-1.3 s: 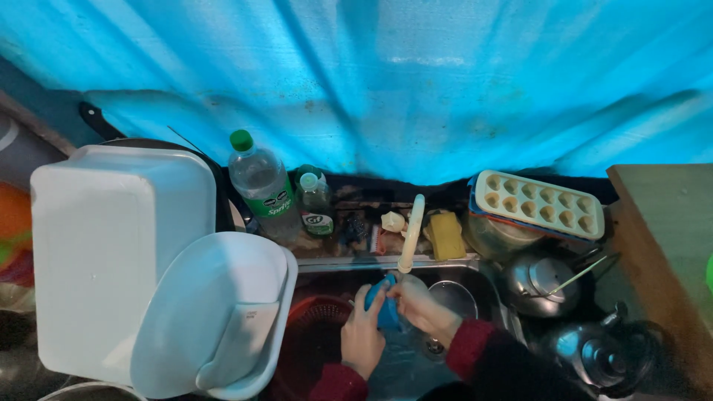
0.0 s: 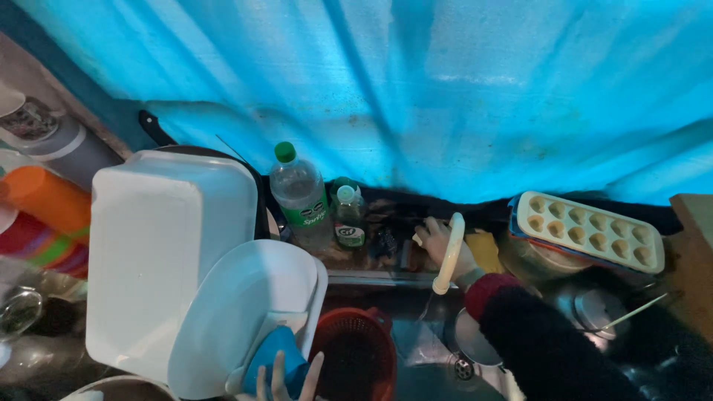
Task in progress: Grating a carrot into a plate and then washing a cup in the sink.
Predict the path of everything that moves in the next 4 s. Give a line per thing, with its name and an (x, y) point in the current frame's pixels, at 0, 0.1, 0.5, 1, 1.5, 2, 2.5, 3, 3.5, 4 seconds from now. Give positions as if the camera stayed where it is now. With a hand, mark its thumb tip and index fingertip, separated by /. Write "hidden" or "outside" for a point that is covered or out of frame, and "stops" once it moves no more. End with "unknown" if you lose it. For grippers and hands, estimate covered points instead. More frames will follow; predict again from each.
blue plastic cup: (275, 361) (274, 357) (296, 368) (316, 355) (335, 342) (303, 331) (284, 360) (268, 364) (285, 356) (285, 356)
left hand: (323, 380)/(323, 355) (321, 374)/(321, 349) (362, 379)/(347, 334) (325, 374)/(321, 346) (300, 374)/(282, 361) (302, 363)/(282, 332) (305, 376)/(288, 340) (318, 366)/(308, 320) (395, 366)/(354, 333) outside/(353, 382)
right hand: (429, 243)/(419, 225) (429, 242)/(419, 224) (400, 328)/(401, 313) unknown

